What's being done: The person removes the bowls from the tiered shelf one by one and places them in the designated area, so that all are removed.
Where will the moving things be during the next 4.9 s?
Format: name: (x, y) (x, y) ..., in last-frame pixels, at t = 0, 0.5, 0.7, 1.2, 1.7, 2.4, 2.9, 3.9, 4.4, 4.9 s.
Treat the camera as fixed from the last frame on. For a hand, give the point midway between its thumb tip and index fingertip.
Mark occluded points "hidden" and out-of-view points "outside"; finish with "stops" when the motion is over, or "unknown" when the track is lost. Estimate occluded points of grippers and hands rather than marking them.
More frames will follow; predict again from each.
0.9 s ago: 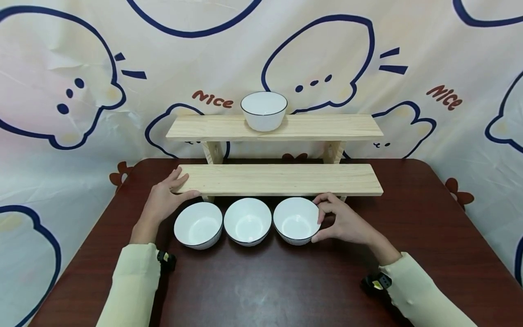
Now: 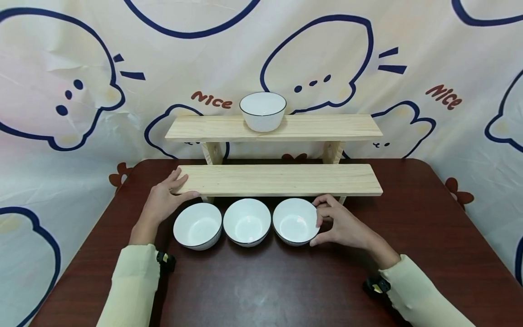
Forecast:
right hand: (310, 236) (309, 234) (310, 224) (314, 200) (308, 170) (290, 128) (283, 117) (273, 112) (269, 116) (270, 117)

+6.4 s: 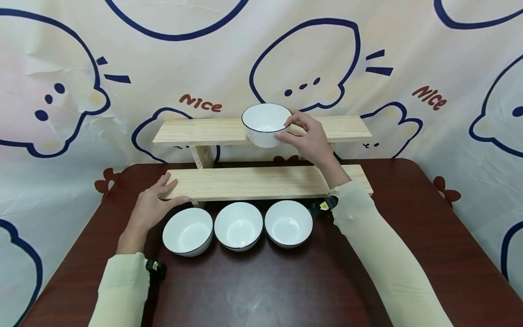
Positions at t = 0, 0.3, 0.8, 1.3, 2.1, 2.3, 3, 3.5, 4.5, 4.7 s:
white bowl with black rim: (266, 124) (271, 127) (277, 130) (282, 135) (292, 151) (296, 154) (304, 167) (309, 174) (323, 191) (328, 194)
right hand: (277, 132) (281, 135) (288, 138) (294, 145) (304, 163) (308, 166) (317, 179) (321, 187) (337, 205) (342, 207)

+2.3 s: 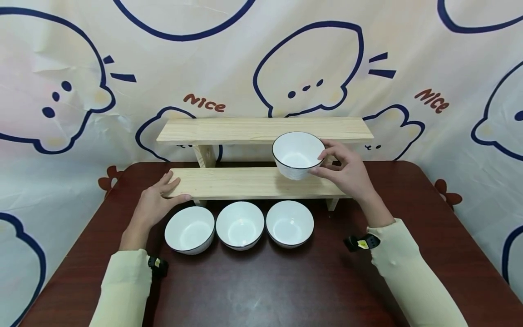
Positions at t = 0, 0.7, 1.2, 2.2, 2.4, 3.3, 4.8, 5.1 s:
white bowl with black rim: (298, 154) (306, 168) (311, 174) (325, 191) (330, 194) (339, 208) (339, 223) (339, 223)
right hand: (310, 167) (319, 180) (323, 187) (339, 205) (344, 208) (355, 221) (356, 235) (355, 235)

